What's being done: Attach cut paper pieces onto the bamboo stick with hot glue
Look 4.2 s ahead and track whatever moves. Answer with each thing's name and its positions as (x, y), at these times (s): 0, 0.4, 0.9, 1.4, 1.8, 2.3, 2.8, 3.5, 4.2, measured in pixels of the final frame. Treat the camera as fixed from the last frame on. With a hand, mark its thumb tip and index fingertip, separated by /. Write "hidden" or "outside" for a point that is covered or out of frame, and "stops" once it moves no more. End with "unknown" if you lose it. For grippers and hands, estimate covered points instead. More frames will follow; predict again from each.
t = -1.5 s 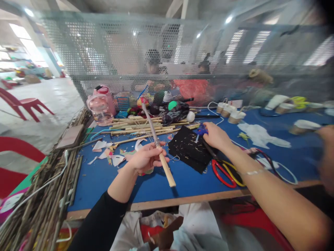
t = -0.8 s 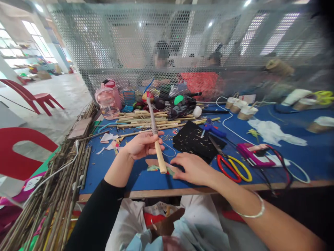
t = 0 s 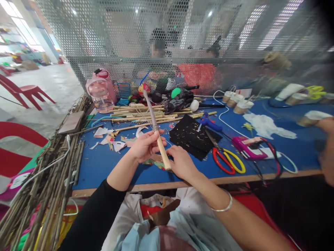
bamboo stick with gray wrapping and string: (156, 127) (157, 127) (163, 126) (161, 127) stops
pink and green cut paper piece: (157, 162) (168, 164) (189, 191) (181, 204) (178, 187) (178, 175) (173, 172) (173, 177) (178, 175)
left hand: (159, 133)/(163, 131) (159, 136)/(155, 129) (170, 142)/(171, 136) (169, 143)/(171, 138) (168, 143)/(170, 139) (168, 144)/(170, 139) (167, 143)/(168, 138) (169, 146)/(169, 142) (171, 146)/(172, 143)
right hand: (164, 159)/(164, 158) (175, 159)/(174, 158) (197, 195)/(193, 198) (193, 214)/(182, 215) (186, 180)/(192, 187) (183, 169)/(193, 174) (179, 166)/(181, 158) (181, 170)/(177, 155) (183, 156)/(183, 137)

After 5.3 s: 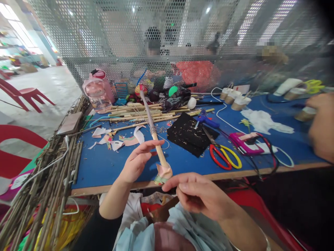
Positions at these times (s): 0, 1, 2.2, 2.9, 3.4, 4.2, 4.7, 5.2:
bamboo stick with gray wrapping and string: (153, 129) (149, 129) (153, 132) (155, 133) stops
pink and green cut paper piece: (163, 174) (158, 169) (161, 172) (162, 176) (161, 175) (163, 177) (163, 178) (162, 175)
left hand: (151, 154)/(160, 143) (152, 149)/(155, 145) (161, 155)/(163, 147) (167, 148)/(163, 144) (160, 183)/(157, 180) (156, 185)/(162, 170) (160, 189)/(164, 190) (159, 177)/(161, 177)
right hand: (178, 188)/(164, 192) (170, 174)/(160, 169) (167, 170)/(168, 188) (161, 175)/(164, 187) (161, 172)/(161, 183) (173, 183)/(165, 186) (170, 190)/(170, 193) (166, 177)/(168, 180)

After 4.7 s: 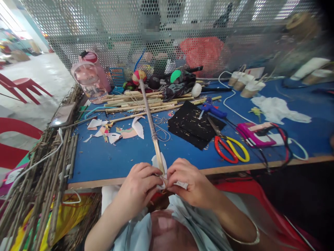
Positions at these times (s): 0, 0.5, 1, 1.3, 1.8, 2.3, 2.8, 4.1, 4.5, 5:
pink and green cut paper piece: (162, 173) (162, 170) (160, 168) (162, 166) (161, 166) (161, 167) (160, 166) (161, 167) (162, 170) (158, 167)
left hand: (159, 185)/(164, 186) (159, 172)/(161, 172) (155, 166)/(155, 157) (161, 176)/(165, 174) (161, 173)/(166, 169) (156, 170)/(163, 170) (158, 170)/(162, 171) (162, 174)/(163, 158) (155, 174)/(163, 157) (150, 176)/(150, 170)
right hand: (170, 186)/(170, 189) (166, 173)/(168, 175) (160, 163)/(166, 166) (166, 157)/(164, 161) (174, 174)/(168, 171) (175, 172)/(161, 167) (166, 175)/(160, 171) (174, 169)/(167, 170) (169, 180)/(163, 174) (163, 178)/(163, 176)

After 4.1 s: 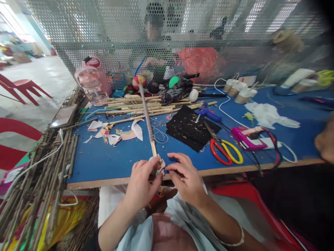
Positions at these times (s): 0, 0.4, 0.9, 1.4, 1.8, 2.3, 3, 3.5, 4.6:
bamboo stick with gray wrapping and string: (150, 129) (150, 129) (148, 128) (148, 129) (148, 129) (147, 126) (160, 109) (151, 117) (156, 121)
pink and green cut paper piece: (158, 167) (159, 170) (156, 167) (156, 168) (157, 168) (154, 169) (139, 159) (132, 159) (145, 175)
left hand: (159, 174)/(160, 158) (153, 174)/(161, 157) (148, 176)/(148, 170) (150, 175)/(155, 172) (160, 175)/(153, 161) (156, 174)/(149, 157) (130, 166)/(128, 161) (130, 165)/(129, 156) (147, 179)/(151, 180)
right hand: (171, 169)/(164, 170) (166, 180)/(160, 175) (160, 178)/(160, 176) (160, 181)/(157, 172) (166, 159)/(161, 158) (144, 139)/(147, 141) (145, 124)/(149, 127) (141, 125)/(144, 129) (143, 135)/(150, 137)

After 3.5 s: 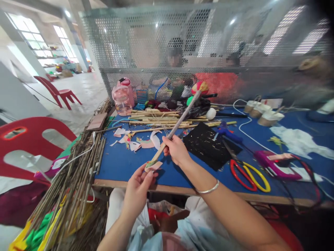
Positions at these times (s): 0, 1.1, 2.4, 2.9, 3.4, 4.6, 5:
bamboo stick with gray wrapping and string: (173, 131) (179, 135) (166, 145) (177, 137) (174, 134) (180, 133) (179, 131)
pink and green cut paper piece: (153, 167) (166, 183) (166, 191) (166, 183) (167, 171) (173, 174) (175, 172)
left hand: (152, 171)/(149, 163) (169, 187)/(170, 190) (171, 196)/(166, 205) (172, 186)/(170, 191) (149, 174)/(145, 167) unknown
right hand: (163, 137)/(165, 140) (167, 146)/(172, 148) (166, 159)/(165, 160) (168, 149)/(170, 152) (168, 137)/(171, 140) (177, 141)/(179, 149) (182, 132)/(183, 141)

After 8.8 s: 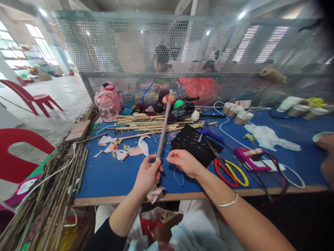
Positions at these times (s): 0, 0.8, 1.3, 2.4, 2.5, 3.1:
bamboo stick with gray wrapping and string: (161, 144) (165, 153) (163, 155) (165, 147) stops
pink and green cut paper piece: (155, 195) (163, 214) (156, 223) (157, 197) stops
left hand: (163, 159)/(159, 159) (166, 166)/(169, 178) (166, 174)/(162, 178) (167, 166)/(167, 166) (167, 166)/(167, 166) (164, 167)/(166, 164)
right hand: (165, 158)/(169, 161) (164, 165)/(163, 165) (159, 170)/(160, 173) (164, 159)/(167, 162) stops

